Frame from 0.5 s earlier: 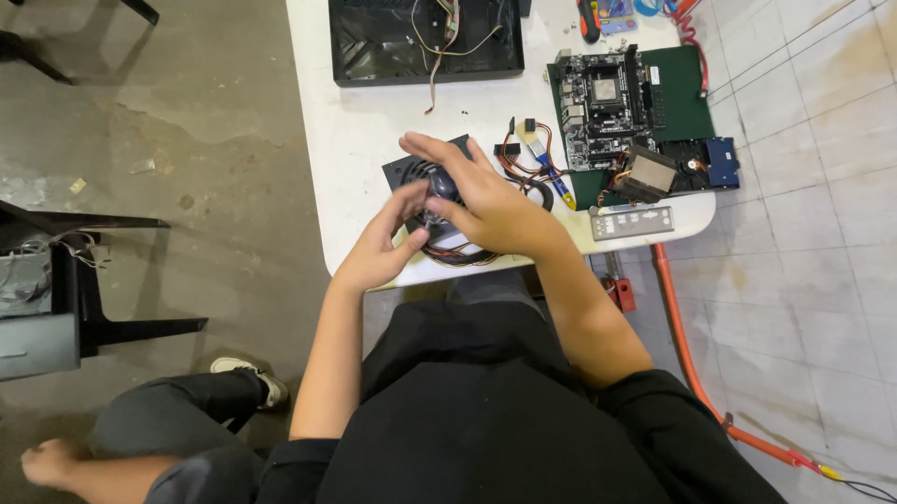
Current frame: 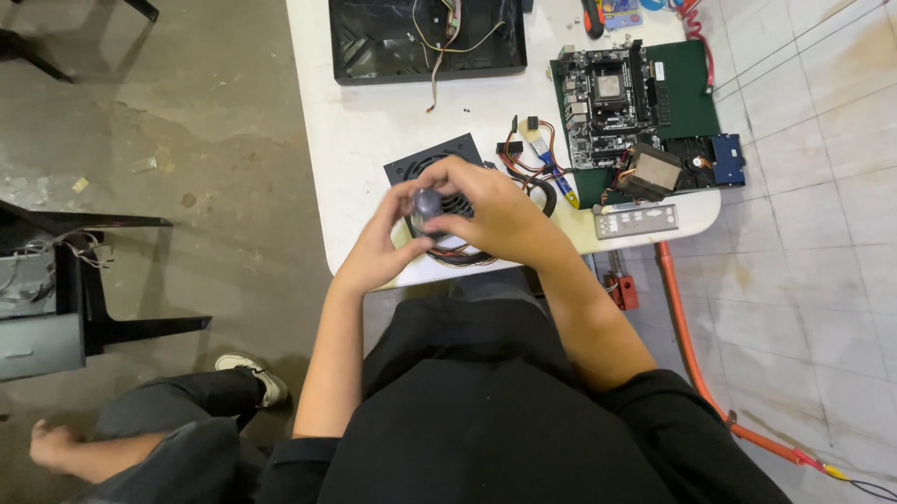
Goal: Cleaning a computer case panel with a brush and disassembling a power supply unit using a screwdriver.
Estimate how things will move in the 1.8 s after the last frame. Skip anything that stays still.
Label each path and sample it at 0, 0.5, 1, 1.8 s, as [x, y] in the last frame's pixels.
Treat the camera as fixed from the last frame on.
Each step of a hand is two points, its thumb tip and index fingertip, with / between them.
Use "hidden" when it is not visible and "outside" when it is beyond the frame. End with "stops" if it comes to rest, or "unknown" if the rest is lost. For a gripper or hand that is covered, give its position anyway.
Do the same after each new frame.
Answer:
screwdriver with dark blue rounded handle: [428, 206] [420, 200] [409, 190] [418, 223]
left hand: [441, 245]/[424, 187] [447, 240]/[438, 182] [437, 233]/[430, 190] [417, 258]/[415, 239]
right hand: [420, 231]/[422, 186] [413, 221]/[400, 167] [415, 203]/[389, 162] [428, 227]/[409, 189]

